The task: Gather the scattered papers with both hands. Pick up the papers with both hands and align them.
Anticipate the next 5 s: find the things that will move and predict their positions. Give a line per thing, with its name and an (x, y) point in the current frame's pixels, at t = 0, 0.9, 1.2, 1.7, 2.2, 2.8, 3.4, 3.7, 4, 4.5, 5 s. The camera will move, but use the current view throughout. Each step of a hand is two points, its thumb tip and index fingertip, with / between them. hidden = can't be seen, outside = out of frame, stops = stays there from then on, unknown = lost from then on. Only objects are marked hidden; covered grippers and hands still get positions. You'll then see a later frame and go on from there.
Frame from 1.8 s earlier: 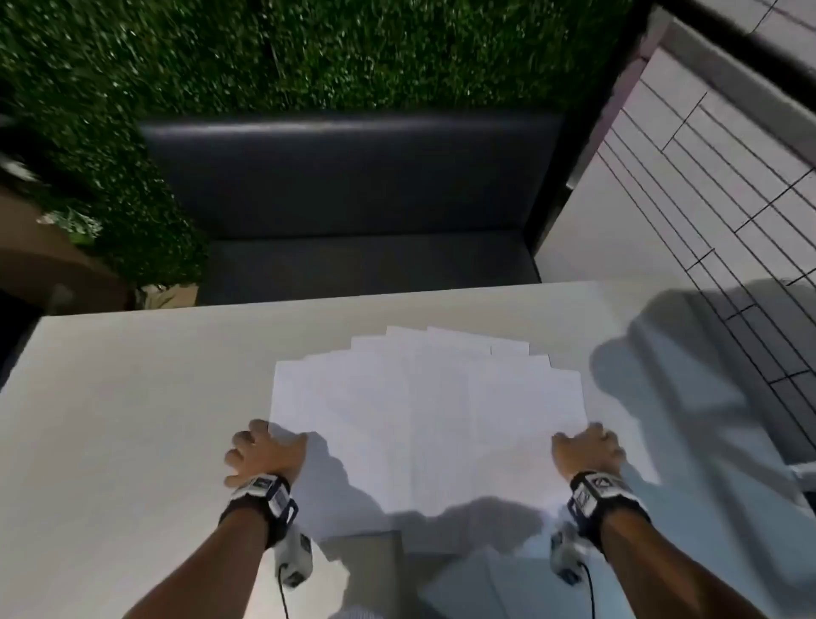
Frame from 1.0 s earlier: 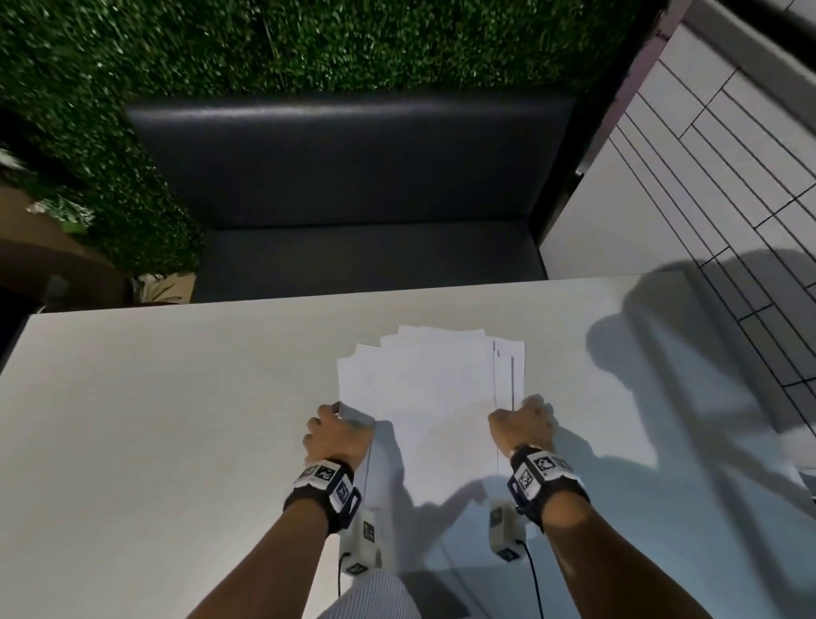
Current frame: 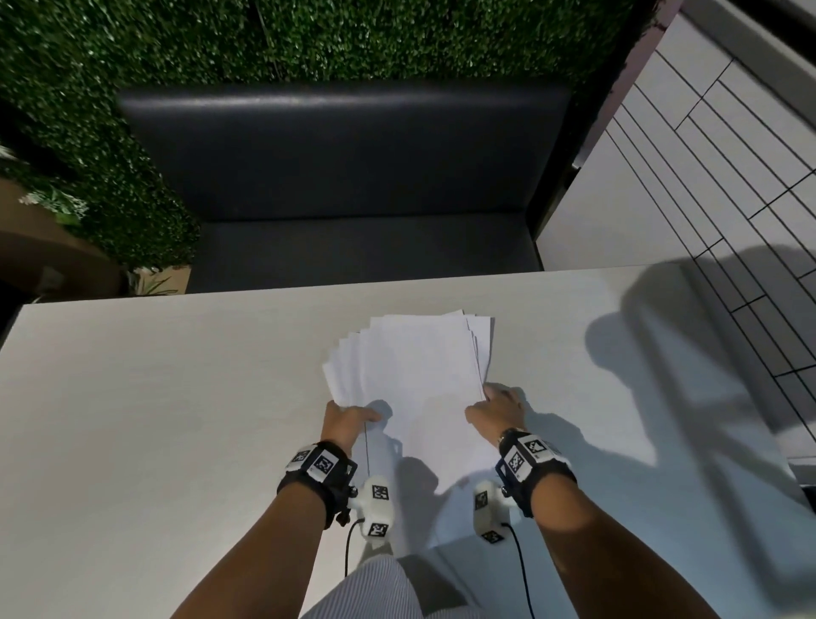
stack of white papers: (421, 408) (425, 317) (414, 337) (417, 360) (417, 365) (417, 365) (416, 363) (414, 360) (411, 374) (406, 378) (410, 380)
left hand: (382, 419)/(352, 409) (359, 350)/(348, 324) (352, 363)/(340, 341) (359, 386)/(341, 356) (369, 391)/(357, 370) (373, 390)/(359, 368) (372, 385)/(363, 355) (372, 380)/(363, 358) (360, 377)/(349, 350) (358, 389)/(349, 360) (362, 390)/(354, 360)
right hand: (471, 416)/(479, 392) (460, 352)/(475, 330) (460, 357)/(475, 342) (458, 383)/(474, 358) (447, 384)/(460, 371) (455, 383)/(472, 363) (447, 376)/(463, 363) (446, 376)/(458, 363) (467, 379)/(482, 342) (453, 386)/(463, 361) (451, 387)/(464, 366)

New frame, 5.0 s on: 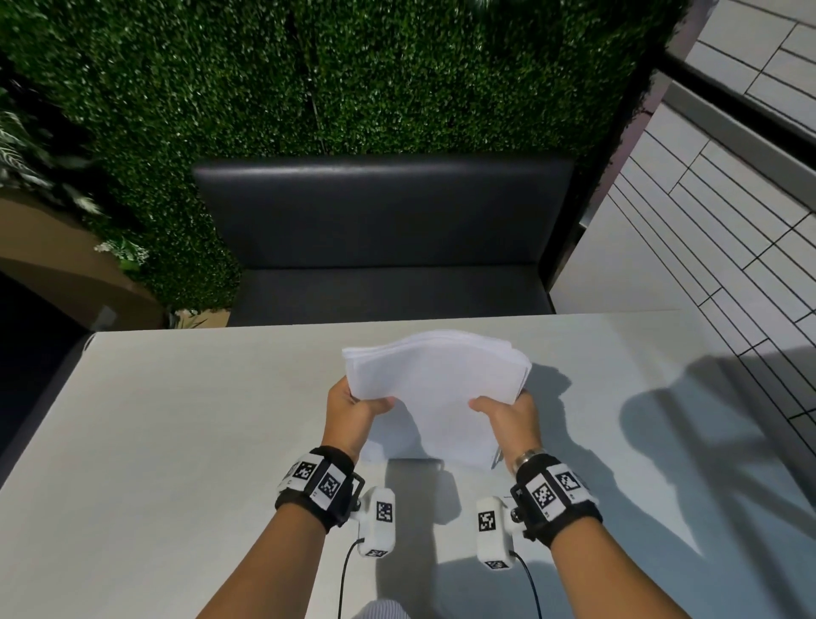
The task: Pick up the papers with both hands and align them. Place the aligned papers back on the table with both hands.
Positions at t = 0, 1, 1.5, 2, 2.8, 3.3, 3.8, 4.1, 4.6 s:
stack of white papers: (435, 398) (433, 377) (434, 390) (432, 389) (438, 412) (434, 390) (422, 377) (434, 365) (432, 375)
left hand: (393, 405)/(387, 378) (373, 321)/(389, 327) (374, 330)/(378, 357) (358, 338)/(374, 353) (330, 331)/(376, 363) (301, 338)/(344, 345) (296, 327)/(346, 322) (386, 364)/(375, 332) (396, 383)/(384, 359)
right hand: (471, 405)/(483, 389) (507, 323)/(487, 328) (491, 342)/(478, 345) (507, 341)/(487, 349) (520, 329)/(475, 345) (480, 429)/(482, 376) (457, 379)/(462, 372) (474, 378)/(480, 357) (470, 384)/(484, 357)

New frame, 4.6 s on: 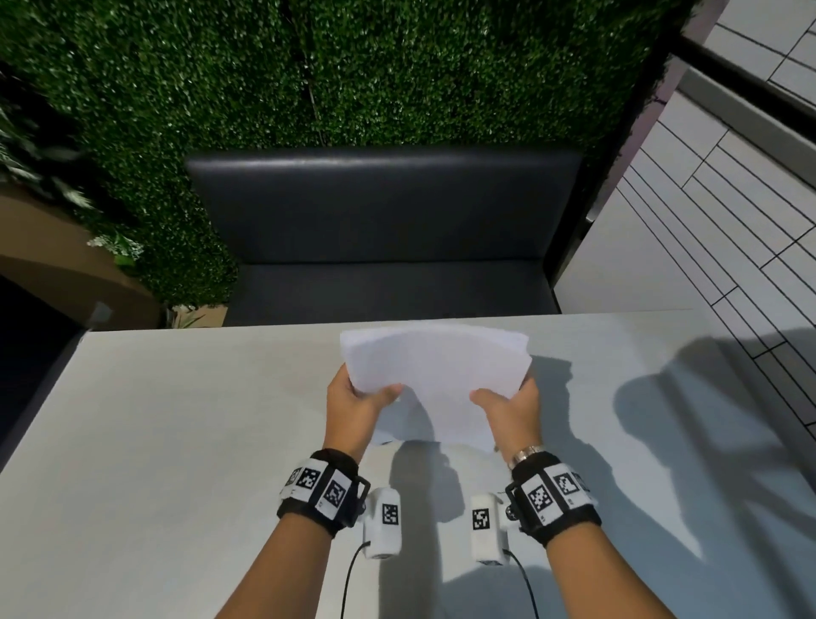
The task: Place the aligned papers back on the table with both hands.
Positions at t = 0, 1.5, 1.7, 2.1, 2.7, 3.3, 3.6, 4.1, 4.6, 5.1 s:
stack of white papers: (435, 383) (428, 380) (427, 390) (432, 384) (388, 368) (381, 374) (394, 419) (403, 422) (422, 451) (445, 477)
left hand: (396, 391)/(384, 366) (357, 388)/(351, 373) (367, 406)/(356, 384) (370, 399)/(368, 382) (331, 403)/(323, 386) (314, 407)/(308, 389) (317, 428)/(315, 412) (325, 429)/(323, 408) (342, 438)/(358, 417) (374, 441)/(386, 429)
right hand: (474, 393)/(489, 364) (490, 389)/(494, 374) (482, 403)/(492, 378) (487, 392)/(492, 371) (500, 387)/(509, 380) (523, 399)/(516, 408) (492, 337)/(500, 331) (506, 340)/(508, 343) (393, 361)/(399, 327) (372, 355)/(374, 342)

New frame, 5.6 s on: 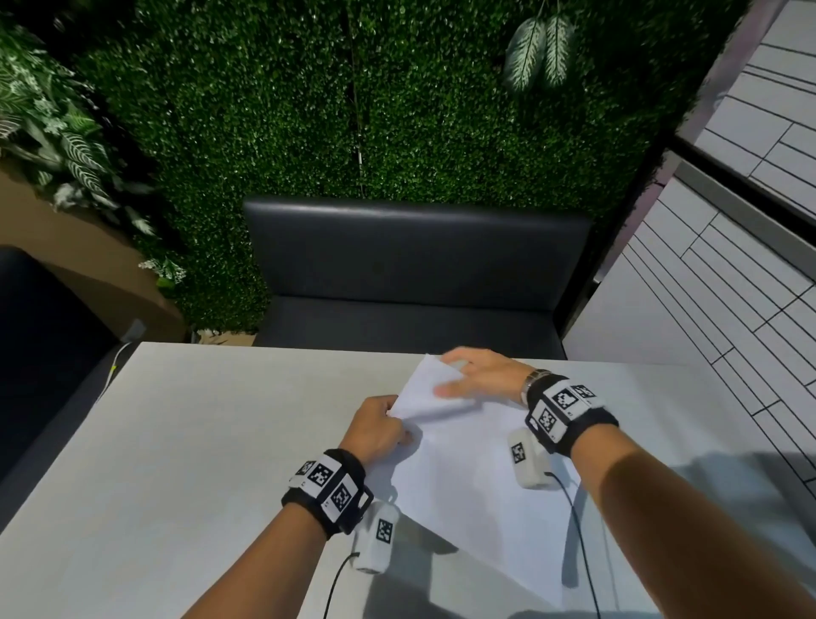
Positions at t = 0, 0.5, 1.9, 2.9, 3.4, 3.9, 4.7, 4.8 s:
stack of white papers: (474, 472) (462, 451) (459, 408) (450, 402) (449, 402) (445, 403) (439, 399) (438, 395)
left hand: (396, 439)/(409, 432) (404, 412)/(405, 402) (402, 376)/(408, 377) (417, 407)/(408, 387) (414, 404)/(405, 385) (406, 426)/(405, 403) stops
right hand: (432, 387)/(435, 367) (477, 403)/(473, 398) (491, 393)/(493, 380) (486, 405)/(495, 393) (482, 408)/(485, 393) (478, 421)/(478, 405) stops

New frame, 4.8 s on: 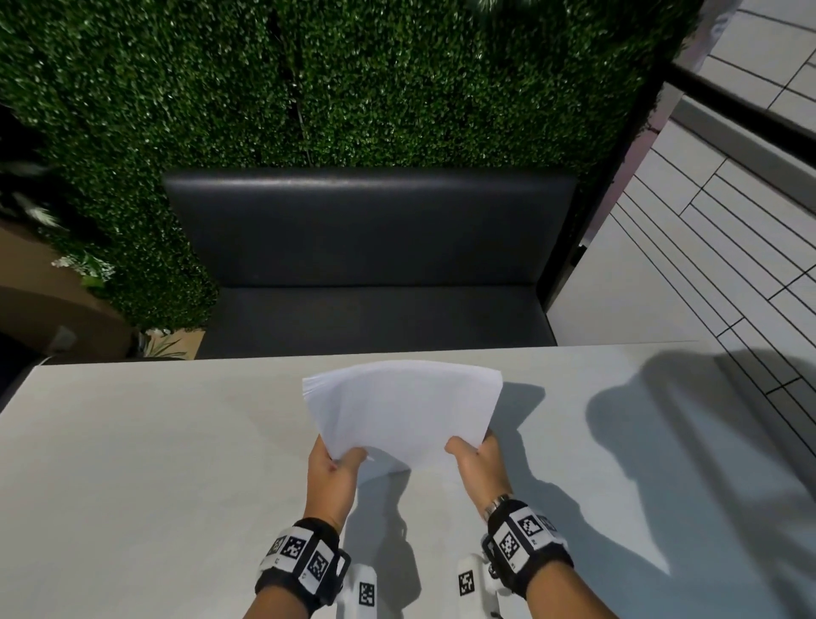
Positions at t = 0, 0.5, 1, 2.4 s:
stack of white papers: (403, 415) (405, 418) (406, 442) (407, 489)
left hand: (363, 453)/(356, 429) (361, 442)/(352, 414) (354, 467)/(348, 453) (377, 599)/(337, 523)
right hand: (451, 447)/(448, 430) (452, 435)/(454, 408) (457, 472)/(462, 450) (454, 590)/(471, 500)

